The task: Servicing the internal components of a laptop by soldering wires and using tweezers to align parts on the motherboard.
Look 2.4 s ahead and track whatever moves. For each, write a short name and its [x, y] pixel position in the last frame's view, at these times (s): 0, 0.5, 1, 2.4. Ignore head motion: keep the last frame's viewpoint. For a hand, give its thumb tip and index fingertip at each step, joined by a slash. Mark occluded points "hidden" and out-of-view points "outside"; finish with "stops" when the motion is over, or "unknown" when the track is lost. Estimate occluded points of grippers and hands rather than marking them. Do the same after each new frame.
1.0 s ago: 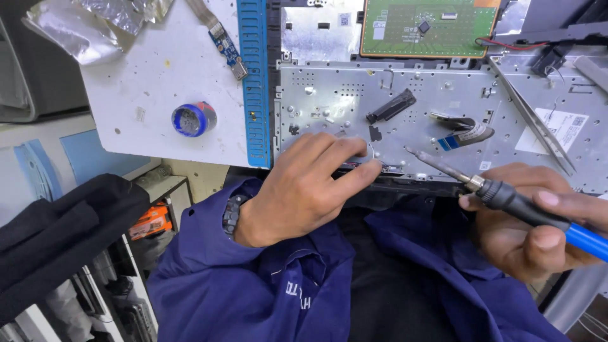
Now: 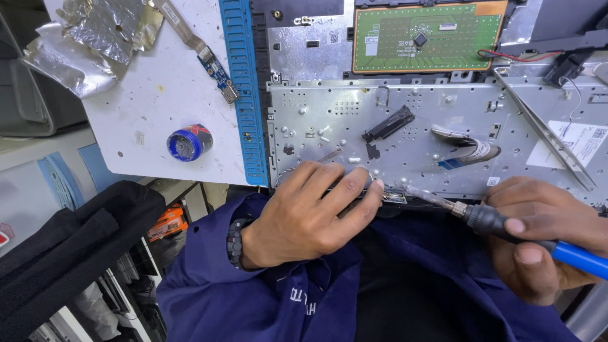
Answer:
blue-handled soldering iron: [503, 226] [515, 219] [451, 191] [439, 213]
slim black laptop speaker with wires: [391, 197] [391, 201] [385, 201] [388, 225]
left hand: [374, 183]/[375, 189] [367, 193]/[368, 202] [349, 196]/[363, 201] [383, 217]/[381, 217]
right hand: [531, 245]/[515, 230] [547, 252]/[539, 228] [398, 209]/[436, 217] [421, 228]/[427, 228]

